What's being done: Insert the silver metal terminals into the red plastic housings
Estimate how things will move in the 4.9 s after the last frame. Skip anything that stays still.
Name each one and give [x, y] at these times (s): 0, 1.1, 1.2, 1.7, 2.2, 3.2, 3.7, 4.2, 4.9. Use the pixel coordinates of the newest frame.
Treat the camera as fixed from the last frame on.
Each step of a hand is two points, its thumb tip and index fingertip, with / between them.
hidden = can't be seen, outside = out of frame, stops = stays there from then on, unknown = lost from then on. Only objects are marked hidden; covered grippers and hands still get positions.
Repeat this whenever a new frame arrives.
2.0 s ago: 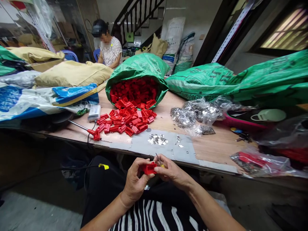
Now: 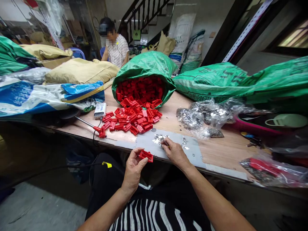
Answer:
red plastic housing: [146, 156] [149, 155] [149, 155] [151, 154] [152, 155] [147, 148] stops
small yellow-handled screwdriver: hidden hidden hidden [166, 155] [166, 154] [162, 153] [158, 153] [154, 153] [165, 151]
left hand: [147, 157]/[143, 149] [150, 158]/[146, 149] [151, 157]/[146, 148] [153, 157]/[151, 145] [152, 156]/[150, 144] [150, 152]/[152, 142] [149, 153]/[151, 142] [150, 152]/[152, 145] [150, 152]/[149, 145]
right hand: [164, 145]/[161, 145] [165, 146]/[164, 146] [166, 144]/[165, 145] [157, 155]/[159, 154] [159, 154]/[161, 155] [160, 154]/[156, 150] [157, 153]/[152, 152] [156, 153]/[152, 153] [164, 153]/[160, 152]

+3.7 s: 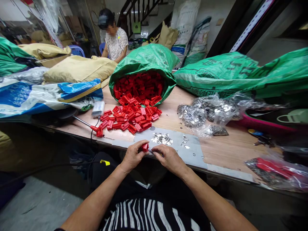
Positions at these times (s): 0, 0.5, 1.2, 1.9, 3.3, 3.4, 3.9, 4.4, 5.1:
red plastic housing: [145, 148] [145, 148] [144, 147] [147, 154] [146, 168] [143, 165] hidden hidden hidden
red plastic housing: [132, 129] [132, 129] [132, 129] [132, 129] [132, 129] [132, 129] [132, 129] [133, 130] [137, 140]
small yellow-handled screwdriver: [156, 152] [153, 152] [163, 151] hidden hidden hidden hidden hidden [194, 144]
left hand: [147, 152]/[149, 141] [148, 152]/[150, 144] [148, 152]/[147, 144] [144, 149]/[148, 149] [148, 167]/[147, 166] [148, 170]/[147, 163] [144, 155]/[144, 152] [137, 133]/[133, 126] [137, 141]/[135, 134]
right hand: [155, 152]/[150, 151] [154, 152]/[150, 152] [162, 153]/[158, 152] [154, 157]/[148, 147] [187, 150]/[186, 151] [193, 149]/[192, 150] [186, 145]/[185, 145] [189, 144]/[189, 144] [191, 144]/[190, 142]

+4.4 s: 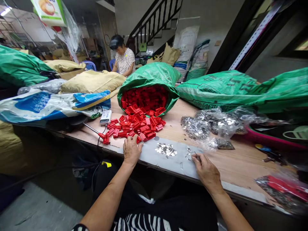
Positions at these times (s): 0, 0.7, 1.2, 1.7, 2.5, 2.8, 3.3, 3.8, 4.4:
red plastic housing: [138, 139] [142, 149] [147, 160] [151, 167] [153, 171] [154, 173] [153, 174] [155, 176] [156, 180]
small yellow-handled screwdriver: hidden [199, 157] [205, 160] [203, 161] [177, 168] [176, 169] [174, 171] [172, 172] [171, 178]
left hand: [141, 143]/[138, 136] [142, 151]/[140, 143] [152, 165]/[146, 154] [155, 171]/[151, 162] [157, 174]/[155, 167] [157, 175]/[156, 167] [156, 176]/[155, 168] [158, 179]/[158, 171] [158, 183]/[159, 175]
right hand: [194, 157]/[194, 157] [196, 156]/[194, 155] [198, 157]/[198, 157] [195, 157]/[195, 157] [168, 167]/[169, 168] [161, 170]/[160, 172] [162, 171]/[158, 173] [163, 172]/[165, 173] [162, 177]/[166, 177]

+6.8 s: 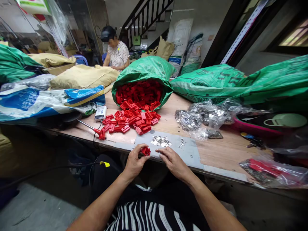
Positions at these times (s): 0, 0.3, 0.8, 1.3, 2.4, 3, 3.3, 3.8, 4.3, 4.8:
red plastic housing: [145, 151] [146, 149] [146, 149] [146, 150] [147, 151] [145, 149] [146, 152] [148, 155] [150, 156] [150, 159]
small yellow-handled screwdriver: [160, 154] [160, 154] [154, 154] [153, 154] hidden [158, 153] hidden hidden hidden hidden
left hand: [150, 156]/[149, 147] [149, 153]/[150, 145] [149, 154]/[151, 144] [149, 154]/[151, 146] [149, 155]/[152, 145] [143, 144]/[142, 147] [142, 146]/[147, 147] [144, 148]/[148, 150] [147, 149]/[149, 151] [147, 153]/[149, 155]
right hand: [160, 154]/[155, 152] [157, 154]/[153, 152] [155, 154]/[151, 153] [155, 154]/[152, 154] [153, 154]/[151, 156] [158, 152]/[155, 150] [152, 155]/[147, 147] [154, 156]/[149, 152] [156, 153]/[149, 153] [151, 162]/[150, 158]

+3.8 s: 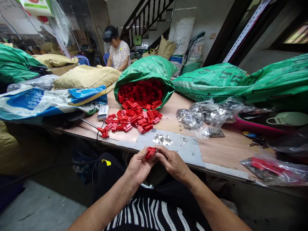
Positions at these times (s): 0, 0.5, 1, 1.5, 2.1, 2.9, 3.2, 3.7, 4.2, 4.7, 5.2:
red plastic housing: [151, 153] [153, 154] [152, 157] [147, 159] [145, 161] hidden hidden hidden hidden hidden hidden
red plastic housing: hidden hidden hidden hidden hidden [138, 130] [139, 151] [149, 163] [153, 156] [155, 157] [157, 159]
small yellow-handled screwdriver: hidden hidden hidden hidden hidden hidden hidden [186, 153] [182, 153] [178, 154] [177, 154]
left hand: [147, 146]/[151, 148] [149, 147]/[152, 149] [150, 151]/[152, 153] [144, 153]/[148, 155] [143, 156]/[145, 158] [142, 160]/[144, 159] [138, 155]/[142, 153] [150, 163]/[150, 159] [155, 161]/[152, 153] [157, 161]/[156, 152] [158, 163]/[159, 153]
right hand: [156, 154]/[151, 150] [159, 150]/[152, 151] [153, 160]/[153, 156] [150, 161]/[152, 157] [148, 162]/[149, 159] [140, 139]/[136, 135] [145, 156]/[139, 155] [179, 152]/[176, 150] [184, 145]/[182, 144] [170, 150]/[170, 151] [164, 156]/[161, 157]

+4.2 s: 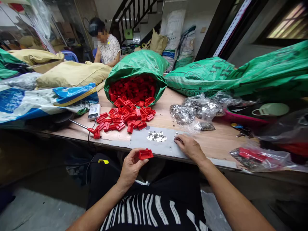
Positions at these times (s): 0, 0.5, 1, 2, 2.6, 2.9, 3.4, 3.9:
red plastic housing: [146, 154] [148, 154] [150, 156] [152, 158] [152, 163] [146, 156] [141, 154] [141, 151]
small yellow-handled screwdriver: [175, 148] [171, 149] [170, 150] [167, 151] [164, 159] [162, 156] [160, 151] [157, 147]
left hand: [148, 158]/[145, 151] [150, 158]/[149, 149] [151, 160]/[152, 151] [151, 162]/[152, 152] [153, 165]/[155, 156] [149, 159]/[147, 152] [141, 152]/[139, 143] [142, 150]/[140, 141]
right hand: [177, 140]/[175, 139] [163, 147]/[163, 147] [157, 153]/[154, 154] [160, 152]/[160, 152] [155, 159]/[160, 160] [157, 142]/[156, 141] [154, 137]/[153, 137] [151, 149]/[149, 149]

